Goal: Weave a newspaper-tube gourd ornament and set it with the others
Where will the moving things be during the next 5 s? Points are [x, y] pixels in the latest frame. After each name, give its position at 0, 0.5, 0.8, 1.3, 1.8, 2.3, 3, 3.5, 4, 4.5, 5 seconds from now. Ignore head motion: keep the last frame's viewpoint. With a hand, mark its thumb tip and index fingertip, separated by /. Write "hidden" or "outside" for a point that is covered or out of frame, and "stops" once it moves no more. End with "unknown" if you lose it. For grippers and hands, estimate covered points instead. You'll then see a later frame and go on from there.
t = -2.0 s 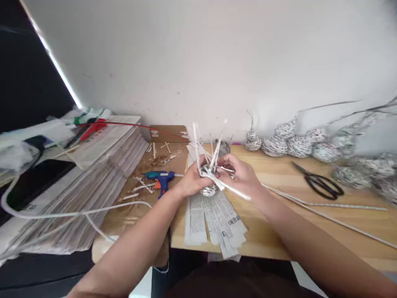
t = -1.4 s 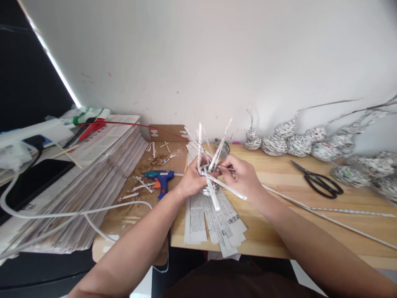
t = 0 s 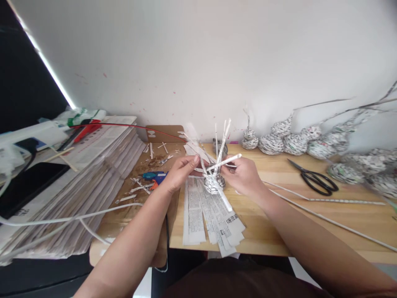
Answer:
left hand: [200, 157]/[207, 167] [209, 184]/[211, 180] [212, 180]/[205, 176] [213, 173]/[209, 168] [208, 170]/[210, 168] [206, 169]/[212, 167] [207, 170]/[212, 167] [206, 170]/[212, 165] [207, 170]/[214, 168] [206, 169]/[212, 169] [206, 170]/[210, 171]
right hand: [222, 166]/[218, 167] [220, 171]/[216, 172] [221, 171]/[217, 172] [220, 171]/[216, 173] [220, 172]/[216, 172] [221, 174]/[219, 175] [223, 175]/[218, 175] [220, 166]/[218, 172] [218, 170]/[215, 177] [220, 172]/[216, 179] [223, 171]/[217, 174]

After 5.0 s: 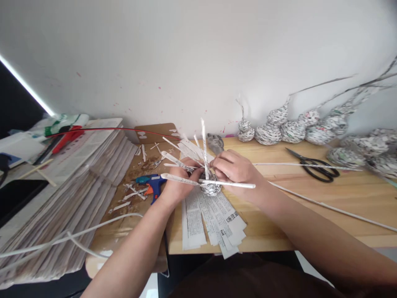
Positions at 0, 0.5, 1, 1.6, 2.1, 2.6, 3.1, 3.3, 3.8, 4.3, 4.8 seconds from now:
partly woven newspaper gourd with spokes: [211, 185] [212, 188] [211, 187] [211, 189] [212, 190] [215, 189] [206, 170] [206, 169] [181, 176] [126, 246] [129, 252]
left hand: [202, 169]/[206, 170] [201, 171]/[208, 166] [202, 171]/[207, 167] [203, 171]/[207, 169] [206, 172]/[208, 174] [210, 176]/[211, 169] [197, 161]/[194, 161] [194, 159]/[191, 158] [162, 158]/[165, 157] [95, 233]/[105, 223] [106, 236]/[117, 222]
right hand: [219, 168]/[212, 172] [212, 167]/[212, 175] [211, 171]/[212, 176] [220, 182]/[211, 170] [220, 175]/[213, 173] [223, 172]/[210, 168] [222, 175]/[214, 174] [213, 174]/[219, 187] [195, 195]/[195, 199] [140, 203]/[162, 200] [157, 185]/[157, 190]

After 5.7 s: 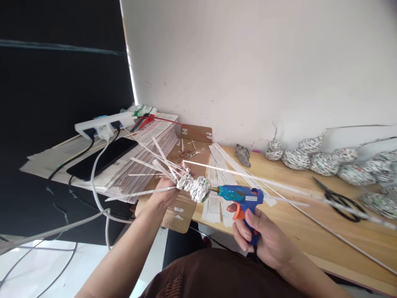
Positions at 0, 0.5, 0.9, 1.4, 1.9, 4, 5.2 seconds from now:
partly woven newspaper gourd with spokes: [197, 188] [206, 206] [207, 208] [206, 207] [203, 208] [198, 221] [209, 222]
blue hot glue gun: [244, 199] [249, 204] [249, 206] [246, 210] [246, 214] [200, 169] [202, 170]
left hand: [190, 174]/[187, 172] [203, 185]/[200, 183] [204, 187]/[201, 185] [204, 191]/[201, 185] [201, 191]/[198, 184] [185, 198]/[186, 193] [201, 205]/[199, 197]
right hand: [246, 211]/[243, 228] [245, 214]/[242, 221] [242, 214]/[240, 220] [239, 222]/[238, 220] [245, 224]/[244, 229] [199, 165]/[195, 171] [212, 193]/[208, 193]

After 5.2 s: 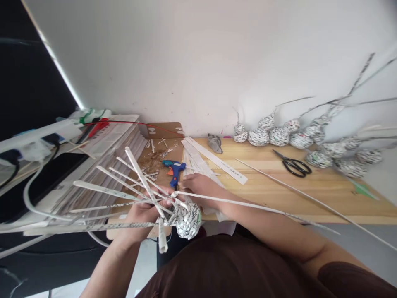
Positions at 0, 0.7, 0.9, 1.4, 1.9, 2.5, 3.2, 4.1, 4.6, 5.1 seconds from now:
partly woven newspaper gourd with spokes: [185, 218] [192, 200] [193, 200] [197, 200] [200, 199] [202, 199] [204, 201] [207, 204] [210, 203] [212, 199]
long rolled paper tube: [310, 197] [297, 188] [295, 180] [297, 179] [297, 186] [299, 191] [300, 194] [305, 203] [298, 211] [306, 206]
left hand: [175, 204]/[173, 196] [184, 188]/[177, 185] [184, 187]/[178, 186] [188, 189]/[181, 183] [192, 189]/[187, 185] [192, 191]/[191, 184] [195, 190]/[194, 186] [201, 193]/[202, 189] [203, 191]/[203, 188] [204, 186]/[204, 184]
right hand: [188, 188]/[185, 188] [234, 188]/[231, 190] [226, 190]/[224, 195] [220, 185]/[219, 192] [220, 188]/[219, 194] [218, 195]/[216, 190] [227, 194]/[224, 197] [220, 197]/[214, 194] [217, 192]/[216, 195] [227, 189]/[217, 185]

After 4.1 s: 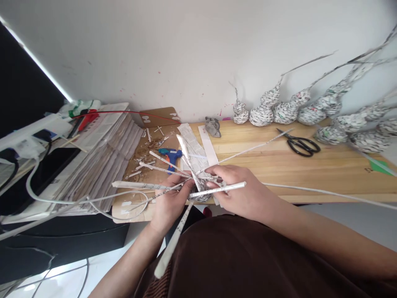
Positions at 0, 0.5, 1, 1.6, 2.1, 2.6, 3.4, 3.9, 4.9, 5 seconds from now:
partly woven newspaper gourd with spokes: [200, 190] [204, 188] [205, 185] [202, 185] [203, 185] [202, 184] [205, 185] stops
long rolled paper tube: [298, 188] [291, 195] [297, 190] [298, 193] hidden hidden hidden hidden hidden hidden
left hand: [194, 179]/[196, 175] [196, 177]/[197, 174] [197, 172]/[198, 170] [194, 172]/[194, 170] [197, 172]/[197, 173] [199, 171]/[199, 174] [202, 171]/[204, 172] [203, 171]/[204, 172] [199, 173]/[206, 170] [201, 174]/[207, 170]
right hand: [213, 182]/[207, 179] [211, 177]/[211, 180] [219, 174]/[208, 170] [224, 171]/[220, 176] [200, 172]/[209, 168] [205, 176]/[211, 165] [208, 171]/[215, 171] [216, 161]/[223, 155] [223, 176]/[212, 171] [221, 176]/[212, 171]

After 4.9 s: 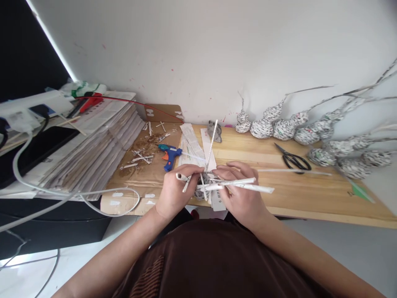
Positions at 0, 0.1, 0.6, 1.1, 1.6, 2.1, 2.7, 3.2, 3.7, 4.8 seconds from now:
left hand: [199, 173]/[205, 171] [200, 175]/[207, 172] [199, 170]/[202, 170] [205, 174]/[204, 174] [200, 174]/[204, 173] [204, 177]/[205, 178] [205, 176]/[205, 177] [202, 176]/[206, 178] [202, 176]/[205, 182] [201, 175]/[199, 178]
right hand: [221, 180]/[212, 173] [219, 180]/[211, 174] [215, 186]/[204, 187] [216, 180]/[213, 182] [215, 184]/[214, 187] [215, 185]/[216, 190] [215, 184]/[215, 188] [213, 178]/[211, 179] [208, 183]/[208, 184] [212, 182]/[205, 179]

